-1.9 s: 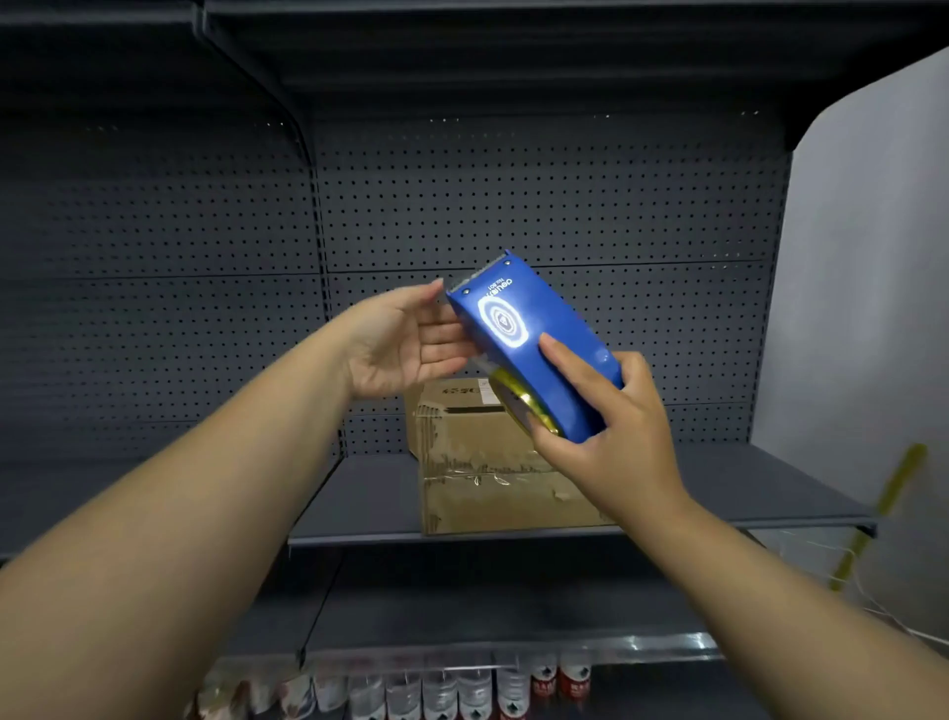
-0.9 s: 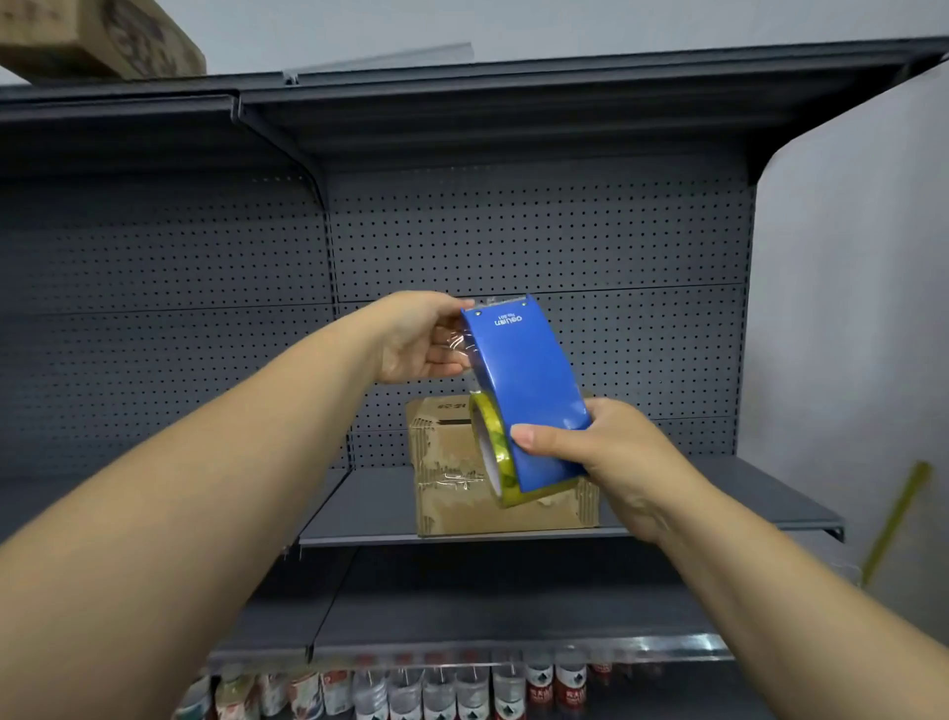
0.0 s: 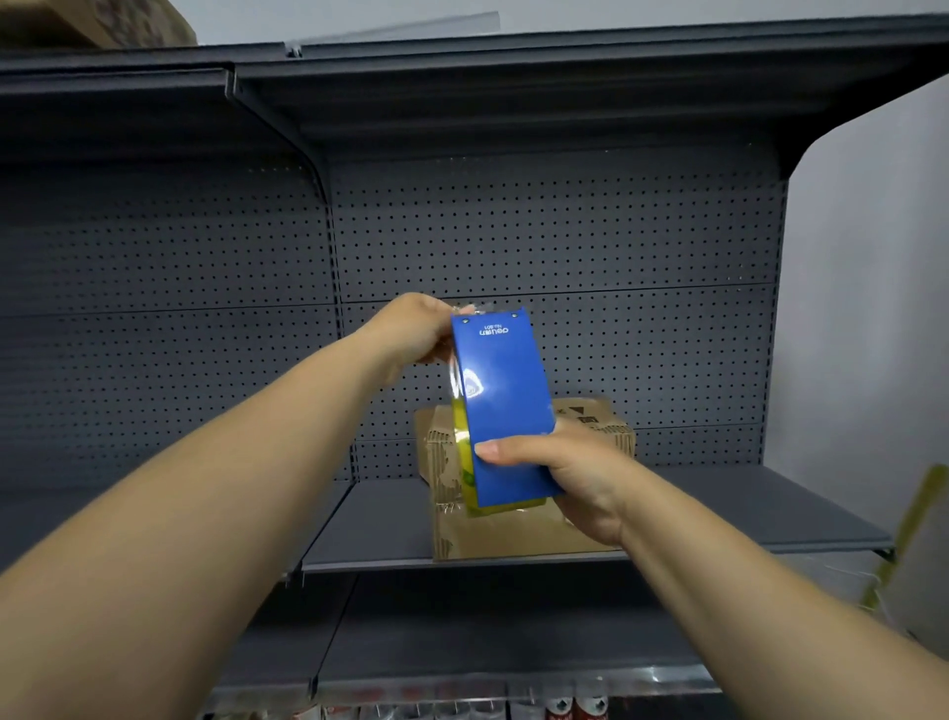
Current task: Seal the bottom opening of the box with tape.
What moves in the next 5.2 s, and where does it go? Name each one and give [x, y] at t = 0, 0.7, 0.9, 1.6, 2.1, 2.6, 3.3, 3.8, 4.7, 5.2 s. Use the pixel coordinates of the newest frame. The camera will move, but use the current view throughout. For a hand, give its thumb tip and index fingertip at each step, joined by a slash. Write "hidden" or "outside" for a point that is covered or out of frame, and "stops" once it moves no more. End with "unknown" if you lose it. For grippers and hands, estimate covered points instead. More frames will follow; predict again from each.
blue tape dispenser with yellow tape roll: [503, 410] [488, 474] [466, 499] [449, 535] [456, 502] [446, 419] [430, 458] [430, 461] [429, 488] [436, 484]
brown cardboard box: [522, 478] [522, 478] [522, 478] [522, 478] [522, 478] [500, 408] [488, 408] [480, 405] [503, 414] [494, 409]
left hand: [481, 307]/[472, 339] [449, 346]/[447, 373] [438, 389]/[432, 414] [437, 425]/[426, 402] [454, 430]/[454, 419] [459, 367]/[438, 387] [461, 356]/[442, 378] [447, 352]/[435, 379] [455, 375]/[446, 358] [453, 378]/[454, 370]
right hand: [476, 457]/[464, 428] [470, 506]/[462, 485] [448, 529]/[442, 515] [421, 558]/[424, 547] [442, 522]/[432, 515] [425, 426]/[425, 427] [410, 474]/[406, 475] [409, 472]/[410, 476] [406, 497]/[406, 501] [417, 496]/[418, 500]

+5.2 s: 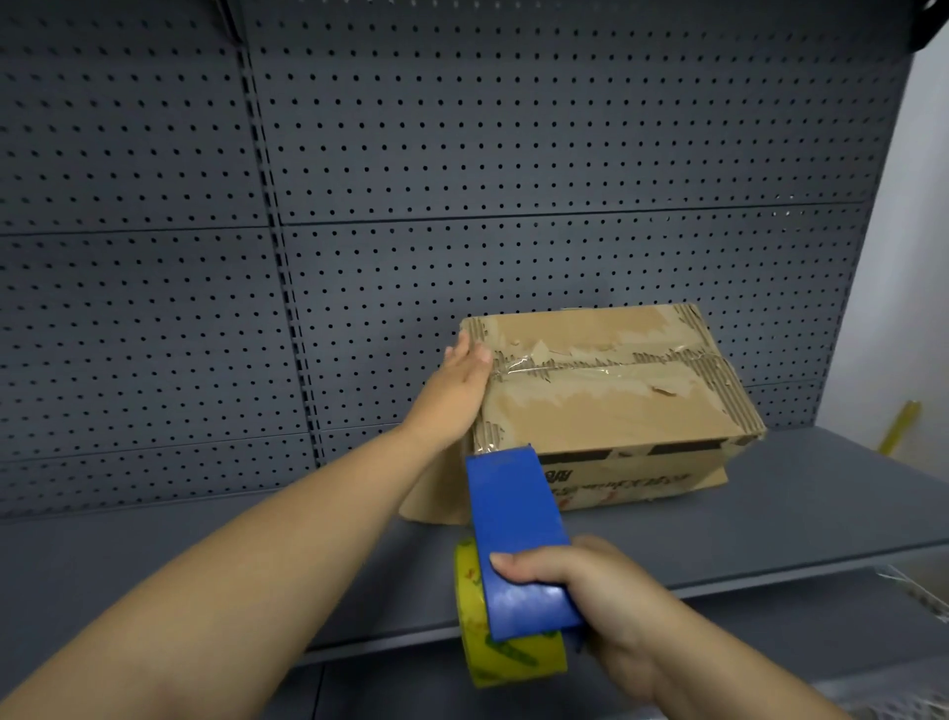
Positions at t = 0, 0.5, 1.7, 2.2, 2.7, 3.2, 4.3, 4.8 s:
blue tape dispenser with yellow tape roll: [515, 557] [509, 573] [546, 581] [493, 631] [660, 478] [627, 431] [818, 376] [922, 370]
brown cardboard box: [596, 407] [598, 411] [593, 416] [597, 417] [583, 415] [570, 414] [715, 499] [777, 496]
left hand: [487, 345]/[479, 330] [494, 366]/[474, 338] [491, 375]/[473, 339] [491, 374]/[473, 340] [510, 381]/[516, 365] [525, 467]/[520, 366] [648, 326]/[633, 371] [834, 213]/[823, 254]
right hand: [488, 589]/[480, 585] [476, 623]/[462, 588] [501, 535]/[494, 556] [438, 600]/[438, 615] [656, 453]/[626, 470] [624, 405]/[598, 416] [817, 398]/[783, 390] [933, 408]/[880, 388]

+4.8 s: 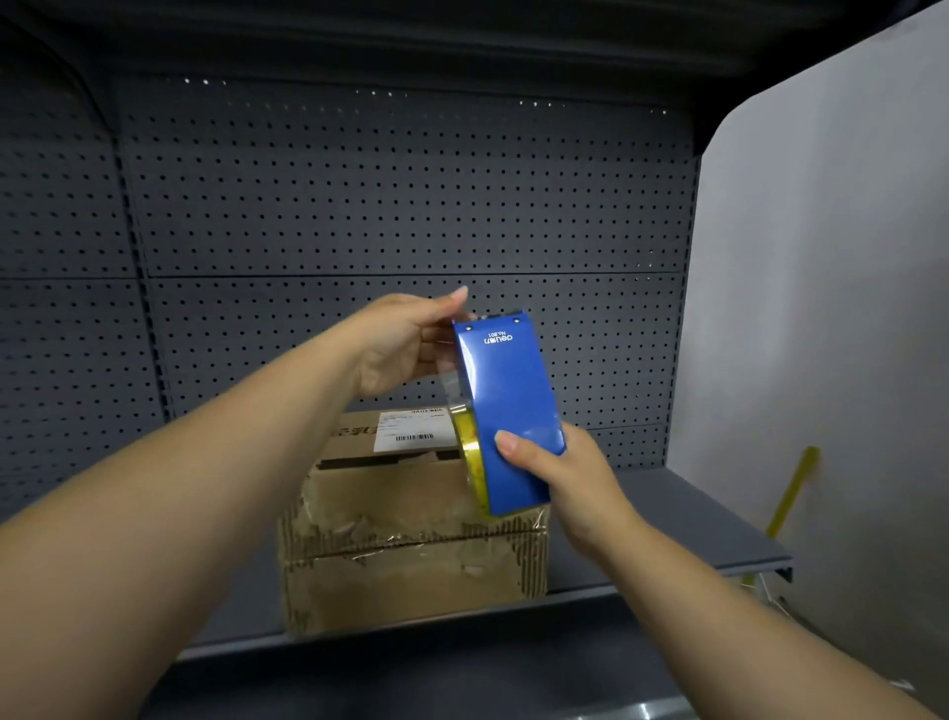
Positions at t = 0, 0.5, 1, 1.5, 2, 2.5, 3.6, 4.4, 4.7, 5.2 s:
blue tape dispenser with yellow tape roll: [506, 414] [535, 436] [576, 455] [608, 535] [601, 563] [596, 571] [574, 456] [557, 463] [573, 496] [564, 511]
brown cardboard box: [415, 520] [415, 520] [415, 520] [415, 520] [415, 520] [415, 520] [437, 443] [432, 437] [430, 438] [413, 428]
left hand: [475, 294]/[481, 324] [504, 304]/[489, 333] [540, 337]/[535, 355] [568, 339]/[565, 358] [557, 408]/[542, 432] [560, 427]/[558, 386] [538, 370]/[526, 385] [525, 377]/[508, 383] [520, 375]/[502, 378] [502, 379]/[524, 375]
right hand: [498, 443]/[488, 427] [526, 467]/[501, 451] [563, 507]/[534, 477] [596, 609]/[559, 572] [590, 614]/[559, 586] [581, 615]/[555, 597] [574, 452]/[550, 455] [556, 451]/[535, 459] [574, 502]/[551, 508] [566, 500]/[542, 507]

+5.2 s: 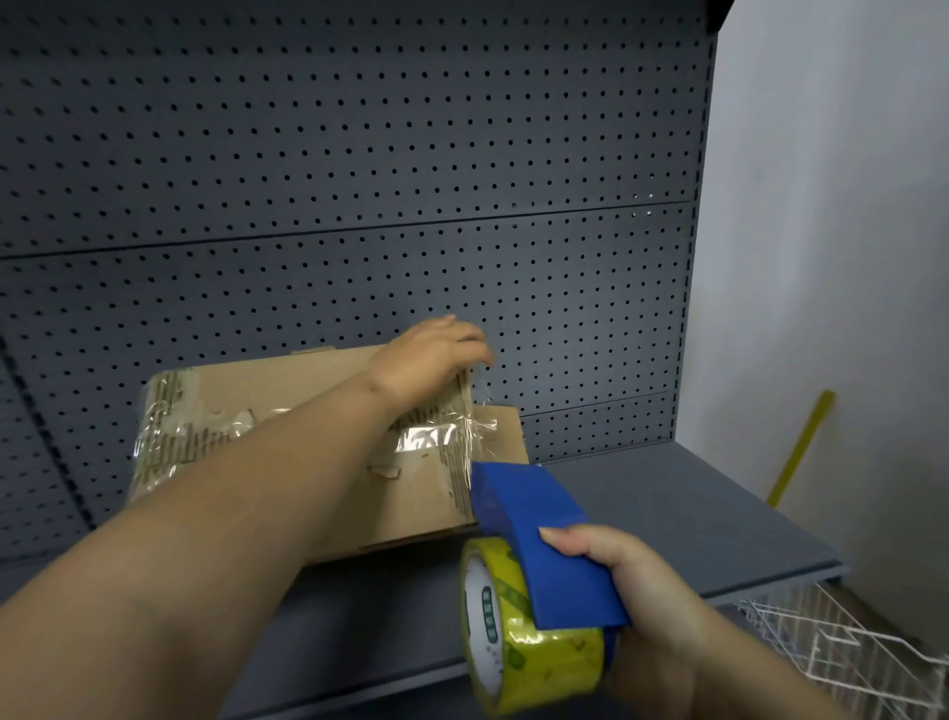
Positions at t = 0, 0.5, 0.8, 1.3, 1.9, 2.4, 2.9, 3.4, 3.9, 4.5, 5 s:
blue tape dispenser with yellow tape roll: [537, 582] [542, 568] [532, 584] outside [532, 686] [510, 689] [514, 691] [502, 695] [498, 688] [521, 715] [506, 667]
brown cardboard box: [319, 457] [315, 458] [303, 461] [309, 471] [295, 473] [289, 473] stops
left hand: [461, 363]/[490, 355] [482, 404]/[473, 373] [479, 420]/[471, 400] [484, 417]/[469, 391] [486, 448]/[479, 402] [485, 439]/[477, 402] [489, 439]/[476, 401] [490, 439]/[477, 404] [491, 439]/[477, 407] [489, 442]/[475, 411] [490, 444]/[473, 417]
right hand: [537, 571]/[507, 569] [535, 549]/[505, 552] [520, 559]/[490, 559] outside [535, 672]/[506, 672] [505, 676]/[485, 670] [514, 653]/[495, 659] [492, 669]/[472, 670] [495, 633]/[474, 646] [497, 657]/[479, 666] [482, 591]/[471, 607]

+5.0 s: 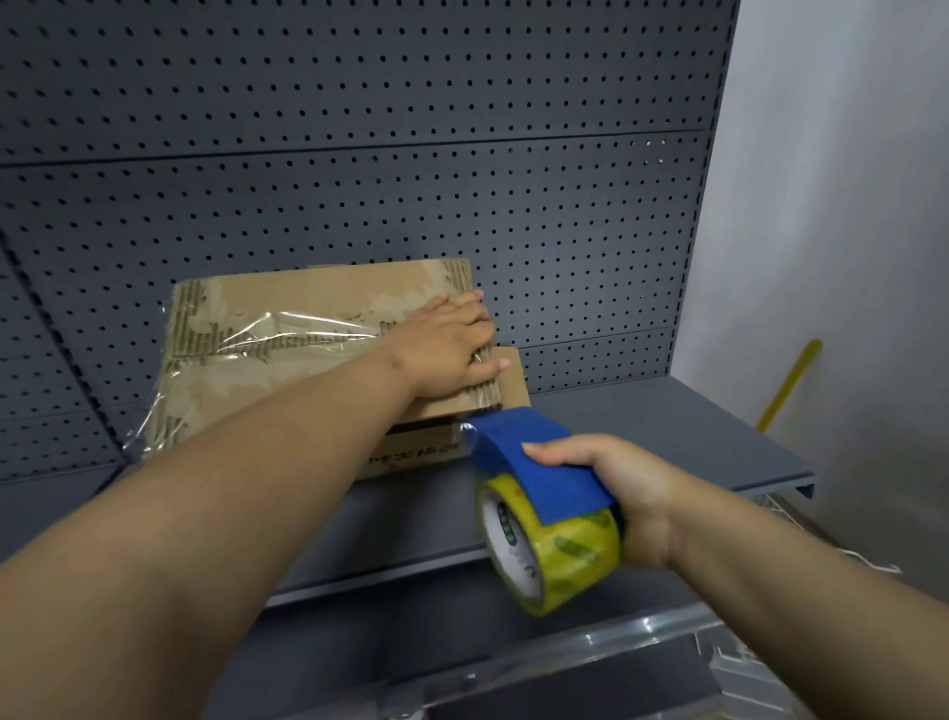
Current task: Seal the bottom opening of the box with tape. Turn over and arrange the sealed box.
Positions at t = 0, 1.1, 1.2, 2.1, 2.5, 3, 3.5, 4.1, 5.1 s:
blue tape dispenser with yellow tape roll: [543, 502] [596, 401] [591, 404] [575, 425] stops
brown cardboard box: [326, 371] [316, 365] [315, 365] [315, 363] [337, 379] [326, 383] [342, 470] [347, 449] [354, 441]
left hand: [506, 359]/[487, 338] [489, 357]/[492, 361] [491, 358]/[491, 362] [482, 338]/[494, 297] [288, 296]/[280, 265] [114, 365]/[151, 377] [76, 438]/[219, 456] [135, 383]/[244, 426] [120, 335]/[221, 406]
right hand: [508, 468]/[497, 483] [565, 401]/[592, 405] [562, 413]/[587, 413] [493, 360]/[506, 331] [483, 368]/[479, 360] [489, 371]/[477, 373] [553, 328]/[543, 386] [490, 326]/[453, 384] [477, 286]/[483, 366]

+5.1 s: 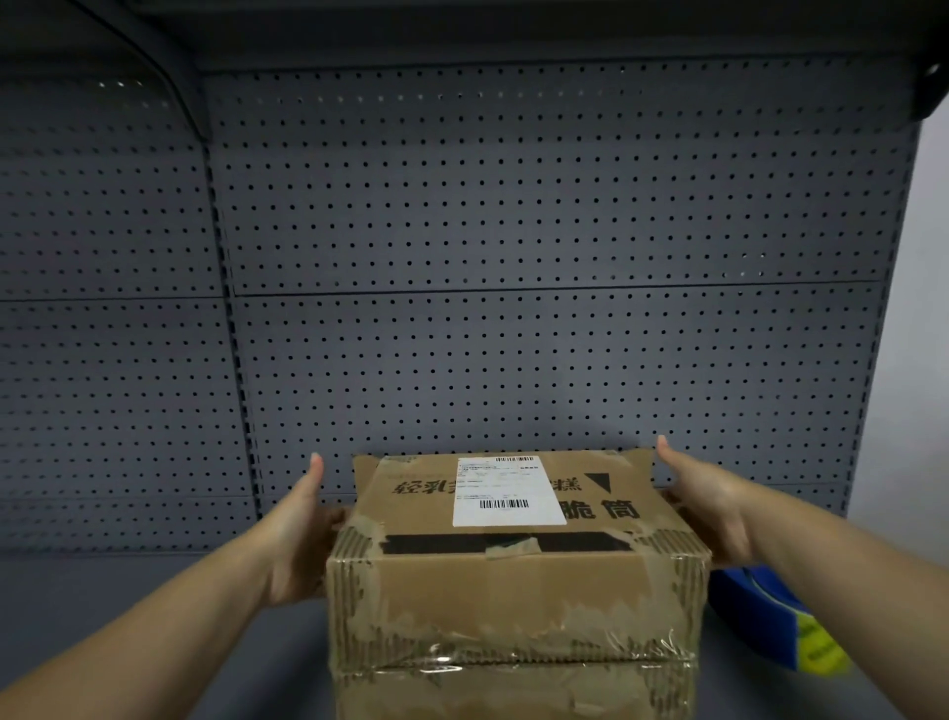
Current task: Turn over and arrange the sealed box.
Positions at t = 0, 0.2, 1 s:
brown cardboard box: [513, 586] [514, 574] [487, 544]
left hand: [325, 449]/[385, 524] [364, 439]/[401, 513] [351, 565]/[336, 529]
right hand: [650, 432]/[643, 515] [623, 438]/[613, 499] [612, 567]/[640, 502]

